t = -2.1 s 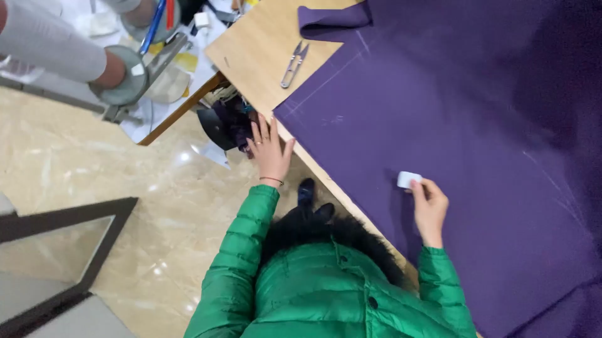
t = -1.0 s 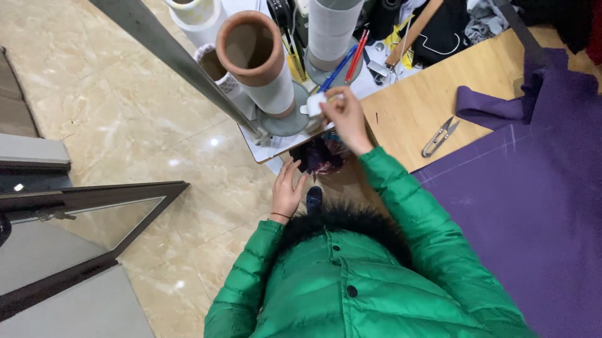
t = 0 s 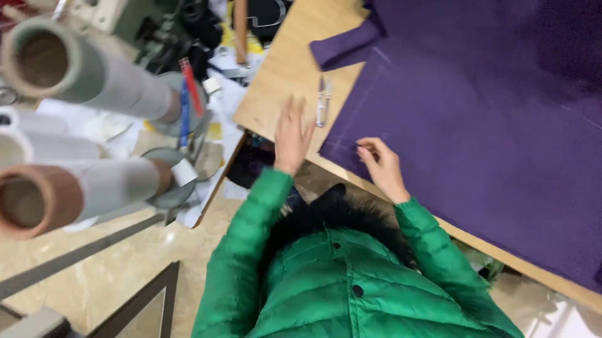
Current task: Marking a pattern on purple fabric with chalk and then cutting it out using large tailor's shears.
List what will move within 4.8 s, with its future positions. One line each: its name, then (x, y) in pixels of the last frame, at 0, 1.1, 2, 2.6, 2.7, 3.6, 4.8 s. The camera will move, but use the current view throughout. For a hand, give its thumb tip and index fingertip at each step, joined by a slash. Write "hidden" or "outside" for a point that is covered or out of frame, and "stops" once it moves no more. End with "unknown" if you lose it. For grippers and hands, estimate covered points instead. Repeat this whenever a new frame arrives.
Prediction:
large purple fabric sheet: (489, 113) (489, 113) (489, 113) (489, 113) (489, 113) (482, 146) (484, 146)
left hand: (314, 120)/(304, 99) outside (310, 111)/(302, 81) (327, 151)/(320, 150) (327, 150)/(319, 150) (327, 152)/(327, 150) (325, 149)/(331, 149)
right hand: (359, 149)/(357, 141) (407, 163)/(410, 157) (366, 173)/(368, 175) (381, 183)/(382, 182) (375, 189)/(379, 179) (380, 182)/(381, 181) (404, 192)/(403, 189)

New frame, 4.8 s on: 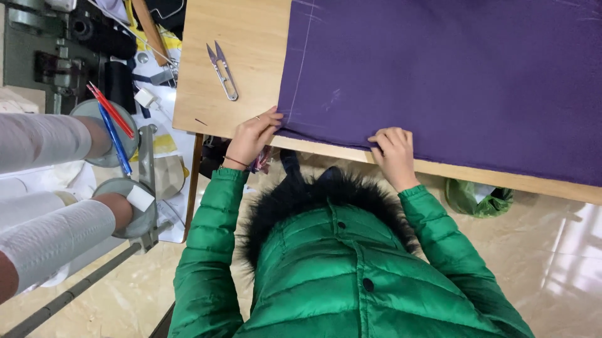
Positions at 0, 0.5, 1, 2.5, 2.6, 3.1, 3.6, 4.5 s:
large purple fabric sheet: (442, 70) (440, 69) (446, 74) (455, 69) (455, 69) (458, 46) (504, 45) (508, 47)
left hand: (277, 127)/(281, 125) (274, 130)/(276, 129) (273, 127)/(276, 125) (378, 95)/(381, 67) (380, 76)/(389, 50) (367, 5)/outside outside (366, 132)/(349, 107)
right hand: (375, 144)/(371, 142) (374, 148)/(369, 143) (377, 147)/(373, 145) (479, 129)/(502, 117) (477, 126)/(502, 115) (514, 50)/(544, 37) outside (601, 109)/outside

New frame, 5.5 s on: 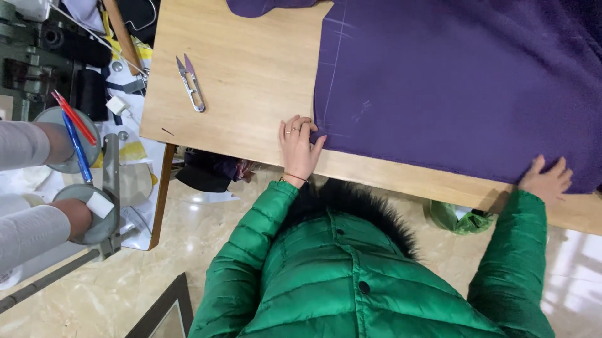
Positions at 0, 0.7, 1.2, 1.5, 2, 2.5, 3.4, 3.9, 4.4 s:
large purple fabric sheet: (461, 80) (456, 78) (463, 72) (455, 74) (461, 85) (449, 67) stops
left hand: (323, 136)/(315, 131) (300, 120)/(292, 106) (377, 75)/(377, 57) (367, 76)/(354, 43) (351, 78)/(335, 46) (331, 137)/(327, 106) (329, 141)/(320, 112) (299, 132)/(284, 115) (300, 133)/(287, 119)
right hand: (544, 153)/(566, 157) (509, 139)/(535, 129) (517, 73)/(542, 67) (532, 83)/(555, 80) (562, 160)/(589, 161) (535, 162)/(558, 157) (484, 164)/(480, 162) outside outside

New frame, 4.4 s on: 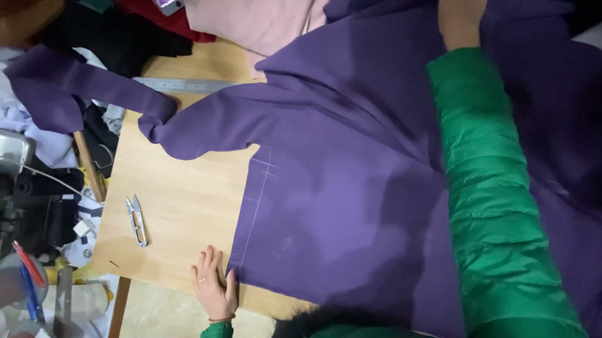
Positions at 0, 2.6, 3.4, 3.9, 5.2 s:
cut purple fabric panel with chalk dart lines: hidden outside (277, 215) (279, 214) (309, 215)
left hand: (230, 270)/(220, 254) (234, 270)/(218, 255) (244, 271)/(238, 248) (206, 214)/(197, 197) (188, 220)/(179, 208)
right hand: (422, 36)/(426, 10) (330, 230)/(330, 209) (298, 257)/(309, 244) (239, 250)/(244, 228) (455, 284)/(462, 282)

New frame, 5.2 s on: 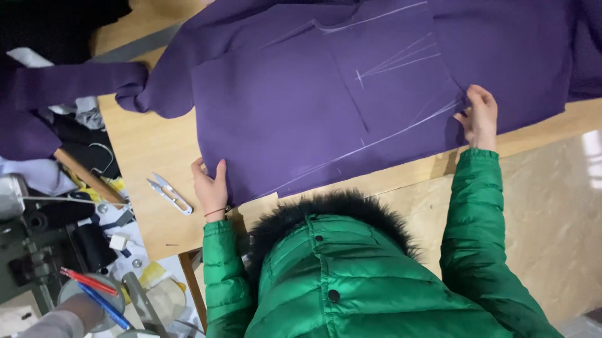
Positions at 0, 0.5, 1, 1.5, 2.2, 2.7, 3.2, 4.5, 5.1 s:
cut purple fabric panel with chalk dart lines: (325, 99) (325, 101) (272, 75) (269, 110) (262, 119) (254, 120) (252, 123) (259, 123) (259, 123)
left hand: (221, 162)/(206, 160) (220, 156)/(226, 151) (74, 120)/(85, 97) (171, 150)/(157, 146) (138, 167)/(124, 162) (138, 175)/(114, 172) (296, 148)/(295, 135) (258, 197)/(253, 191) (255, 192)/(255, 191)
right hand: (467, 89)/(471, 86) (459, 71)/(468, 75) (463, 50)/(482, 61) (391, 119)/(399, 106) (387, 134)/(392, 130) (389, 130)/(395, 121) (327, 131)/(326, 113) (404, 138)/(400, 144) (396, 144)/(398, 145)

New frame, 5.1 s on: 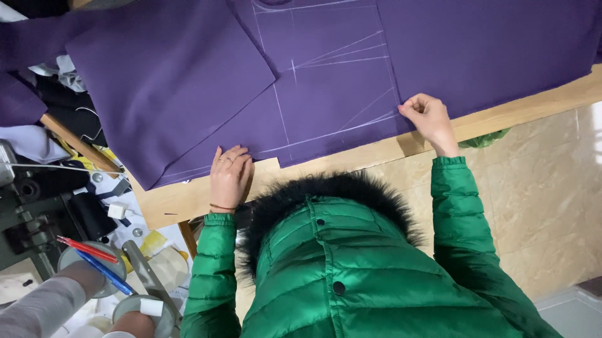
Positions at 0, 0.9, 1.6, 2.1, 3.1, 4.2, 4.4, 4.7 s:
left hand: (251, 160)/(251, 159) (258, 163)/(254, 158) (246, 151)/(248, 150) (255, 155)/(255, 153) (238, 162)/(239, 146) (198, 162)/(206, 155) (205, 158)/(211, 153) (285, 134)/(287, 119)
right hand: (401, 109)/(403, 110) (399, 105)/(402, 104) (401, 73)/(410, 85) (398, 101)/(401, 98) (401, 96)/(410, 73) (394, 96)/(384, 93) (397, 102)/(387, 98) (424, 104)/(413, 98)

